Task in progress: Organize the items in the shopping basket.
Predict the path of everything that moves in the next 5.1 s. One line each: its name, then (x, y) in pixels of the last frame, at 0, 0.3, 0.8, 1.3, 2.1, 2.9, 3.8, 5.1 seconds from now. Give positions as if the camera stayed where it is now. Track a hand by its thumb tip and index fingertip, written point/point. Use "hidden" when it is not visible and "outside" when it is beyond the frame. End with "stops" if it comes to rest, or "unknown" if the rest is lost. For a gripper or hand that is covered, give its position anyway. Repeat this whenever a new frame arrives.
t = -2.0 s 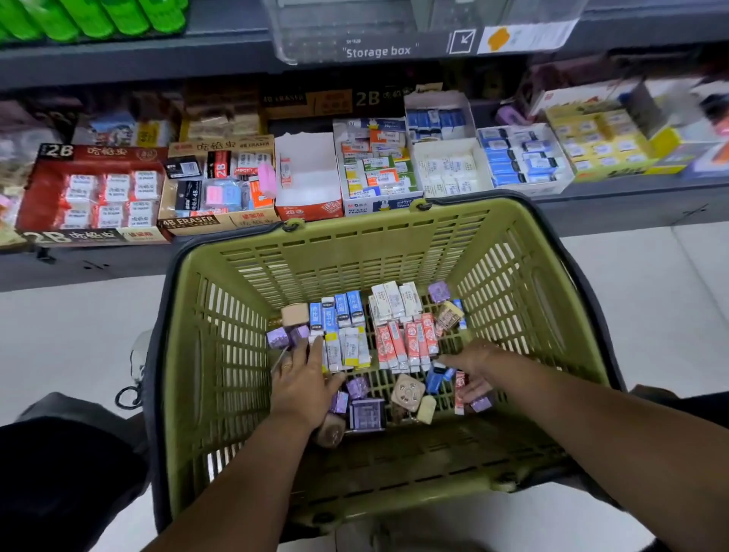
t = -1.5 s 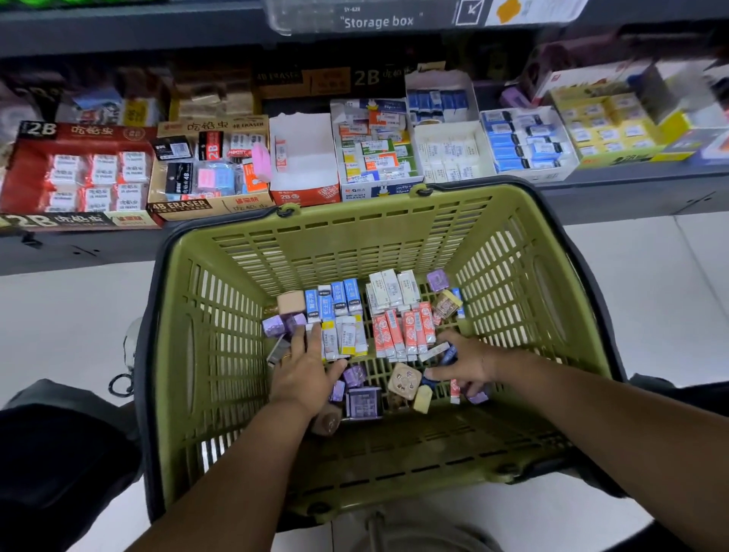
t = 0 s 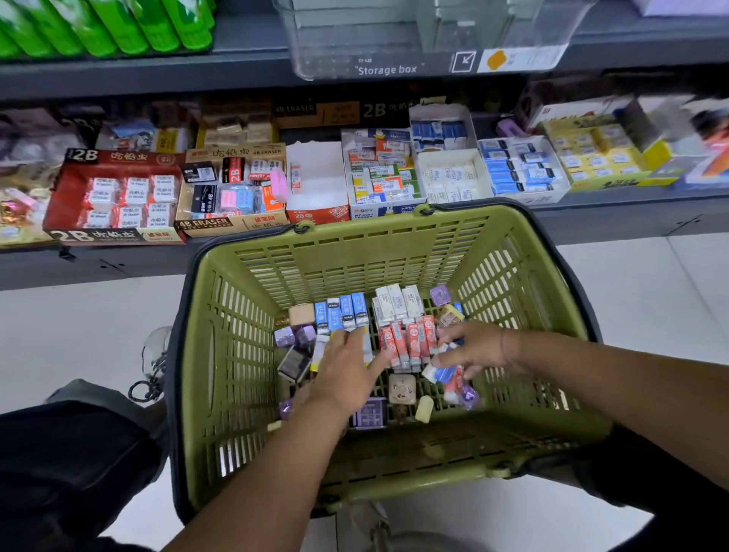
white eraser: (431, 371) (394, 323) (378, 324) (416, 292) (414, 295) (414, 295) (394, 287) (412, 295)
blue eraser: (444, 373) (391, 347) (394, 345) (371, 345) (375, 330) (372, 329) (372, 337) (372, 337)
red eraser: (453, 388) (398, 363) (379, 350) (360, 353) (333, 359) (330, 363) (333, 364) (340, 362)
left hand: (389, 345)/(361, 322) (388, 308)/(420, 331) (384, 320)/(396, 315) (374, 331)/(380, 315) (338, 334)/(338, 330) (335, 337)/(336, 331) (339, 339)/(338, 335) (349, 337)/(346, 331)
right hand: (427, 361)/(430, 341) (383, 334)/(387, 325) (378, 311)/(380, 315) (416, 288)/(419, 286) (367, 348)/(370, 304) (368, 362)/(369, 346) (395, 309)/(387, 271) (422, 310)/(413, 293)

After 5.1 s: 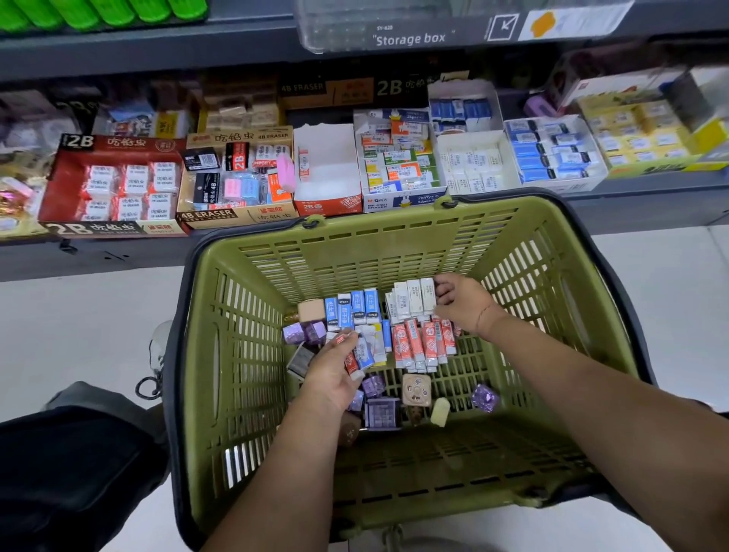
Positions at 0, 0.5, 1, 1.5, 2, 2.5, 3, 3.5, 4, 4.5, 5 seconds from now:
blue eraser: (387, 336) (387, 336) (387, 336) (386, 337) (388, 336) (362, 298) (357, 302) hidden hidden hidden hidden
blue eraser: (363, 353) (357, 351) (361, 352) (360, 353) (359, 354) (333, 341) (331, 337) (347, 333) (361, 306) (370, 302) (370, 302)
red eraser: (352, 364) (347, 363) (349, 364) (350, 366) (348, 366) (313, 337) (321, 348) (329, 338) (323, 347) (388, 350) (449, 330)
left hand: (362, 339)/(359, 331) (355, 334)/(354, 329) (354, 336)/(356, 334) (354, 337)/(357, 336) (352, 338)/(355, 338) (325, 325)/(323, 322) (324, 324)/(324, 328) (346, 322)/(340, 319) (324, 327)/(329, 331) (389, 328)/(389, 335) (412, 343)/(400, 334)
right hand: (439, 310)/(429, 291) (386, 359)/(382, 311) (384, 351)/(378, 331) (407, 374)/(384, 354) (410, 376)/(392, 352) (380, 344)/(350, 321) (373, 323)/(368, 318) (347, 354)/(332, 301) (356, 321)/(352, 279) (379, 371)/(368, 310) (447, 359)/(439, 309)

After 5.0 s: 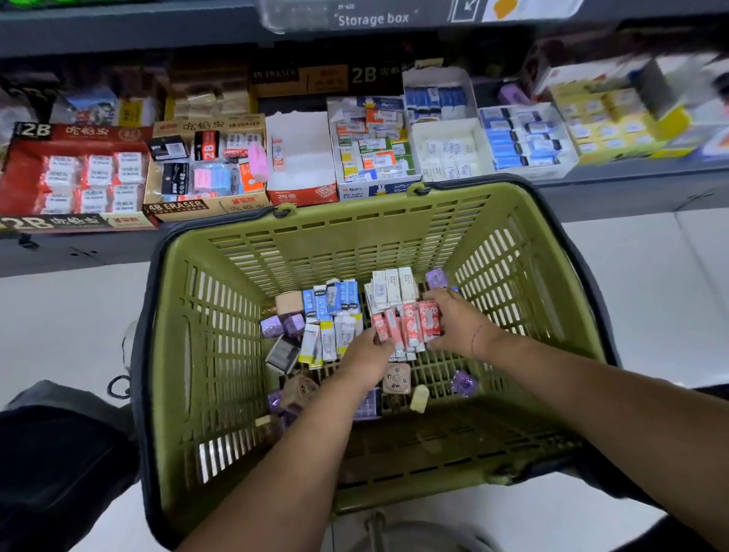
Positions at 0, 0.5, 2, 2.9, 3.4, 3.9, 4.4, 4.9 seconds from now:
red eraser: (428, 319) (413, 323) hidden hidden hidden hidden hidden hidden
red eraser: hidden hidden (439, 307) (427, 323) stops
brown cube sharpener: (300, 393) (300, 393) (300, 393) (303, 393) (305, 393) (301, 418) (294, 414) (304, 420)
left hand: (391, 332)/(380, 324) (392, 335)/(387, 325) (392, 335)/(378, 325) (352, 339)/(359, 346) (309, 392)/(301, 371) (306, 403)/(304, 398) (289, 396)/(291, 390) (307, 395)/(302, 387)
right hand: (426, 347)/(418, 298) (419, 336)/(407, 305) (434, 332)/(444, 261) (433, 341)/(424, 294) (354, 425)/(339, 383) (330, 435)/(326, 406) (325, 434)/(317, 403) (355, 392)/(339, 354)

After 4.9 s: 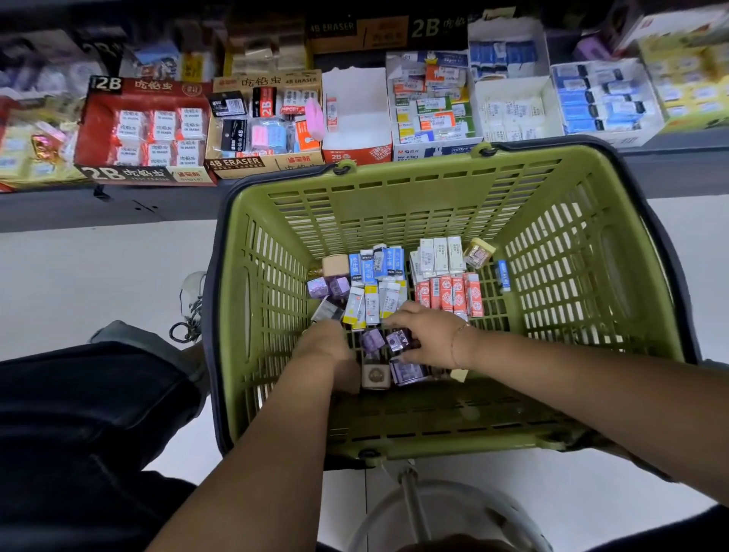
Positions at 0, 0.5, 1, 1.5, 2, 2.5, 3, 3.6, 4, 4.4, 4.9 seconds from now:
small purple sharpener: (372, 340) (382, 356) (380, 356) (396, 344) (500, 345) hidden hidden hidden hidden hidden hidden
small purple sharpener: (398, 339) (400, 367) (398, 355) (415, 334) (508, 334) (488, 344) hidden hidden hidden hidden hidden
small purple sharpener: (317, 288) (317, 288) (317, 288) (317, 288) (317, 288) (317, 288) hidden hidden hidden hidden (312, 258)
left hand: (349, 355)/(344, 347) (370, 355)/(375, 352) (361, 337)/(368, 339) (356, 324)/(355, 346) (344, 309)/(341, 332) (339, 294)/(322, 289) (344, 273)/(321, 278) (351, 279)/(321, 278) (343, 281)/(319, 277) (335, 296)/(323, 281) (316, 255)/(305, 252)
right hand: (397, 355)/(382, 319) (395, 381)/(372, 337) (391, 376)/(369, 341) (403, 354)/(383, 325) (509, 348)/(495, 335) (516, 361)/(509, 354) (487, 356)/(476, 340) (486, 363)/(473, 346) (485, 363)/(473, 346) (483, 364)/(469, 346) (358, 298)/(353, 283)

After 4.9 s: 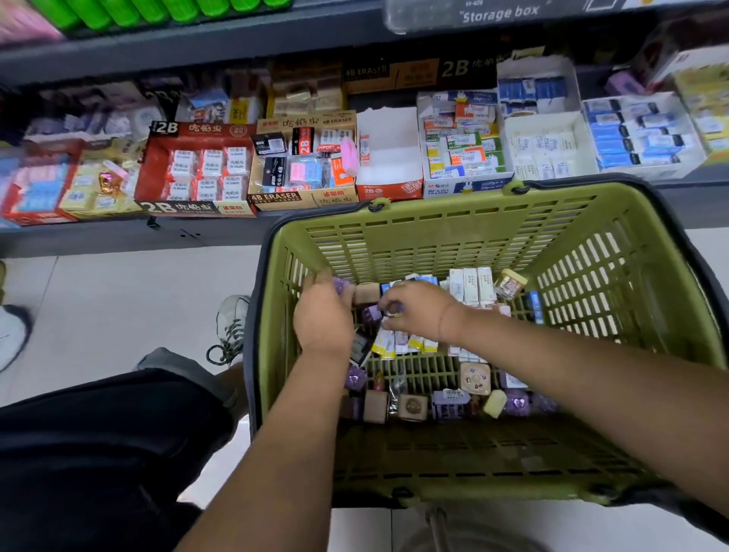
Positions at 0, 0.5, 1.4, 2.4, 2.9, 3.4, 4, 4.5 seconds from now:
small purple sharpener: (341, 286) (332, 278) (325, 262) hidden hidden hidden (365, 392) (490, 339)
small purple sharpener: (371, 314) (366, 314) (357, 314) (535, 364) hidden hidden hidden hidden
left hand: (344, 282)/(333, 279) (332, 276)/(326, 268) (320, 252)/(322, 249) (386, 365)/(357, 355) (394, 371)/(370, 357) (400, 386)/(370, 373) (367, 434)/(368, 396) (510, 370)/(505, 339)
right hand: (385, 325)/(379, 310) (363, 319)/(350, 302) (358, 324)/(356, 302) (528, 368)/(527, 351) (525, 369)/(521, 345) (499, 351)/(501, 343) (507, 340)/(508, 335) (473, 322)/(464, 339)

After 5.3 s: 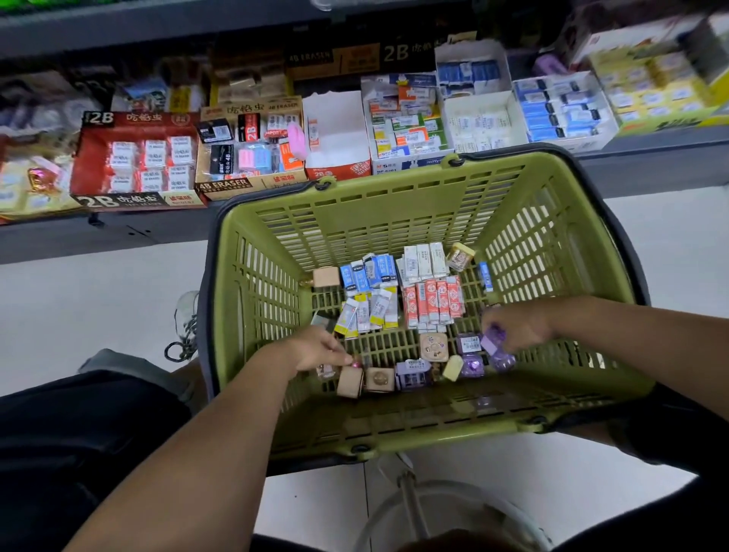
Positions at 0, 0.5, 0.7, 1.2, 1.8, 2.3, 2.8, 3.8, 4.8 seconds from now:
small purple sharpener: hidden hidden hidden hidden (456, 261) (456, 261) (456, 261) (463, 271) (491, 316)
yellow clear sharpener: (460, 257) (460, 257) (460, 257) (459, 259) (476, 268) (399, 284) hidden hidden hidden
amber clear sharpener: (327, 370) (337, 362) (326, 350) (343, 317) (343, 316) (362, 303) (364, 323) (358, 323) (351, 321)
left hand: (354, 359)/(347, 357) (351, 355)/(358, 350) (336, 353)/(333, 333) (347, 303)/(337, 300) (347, 303)/(338, 300) (355, 285)/(370, 290) (371, 292)/(379, 302) (364, 292)/(370, 303) (352, 287)/(364, 301)
right hand: (505, 350)/(494, 343) (494, 323)/(487, 319) (492, 292)/(495, 288) (456, 251)/(472, 242) (476, 257)/(478, 251) (401, 277)/(414, 265) (466, 261)/(474, 251) (469, 268)/(468, 264) (478, 293)/(468, 262)

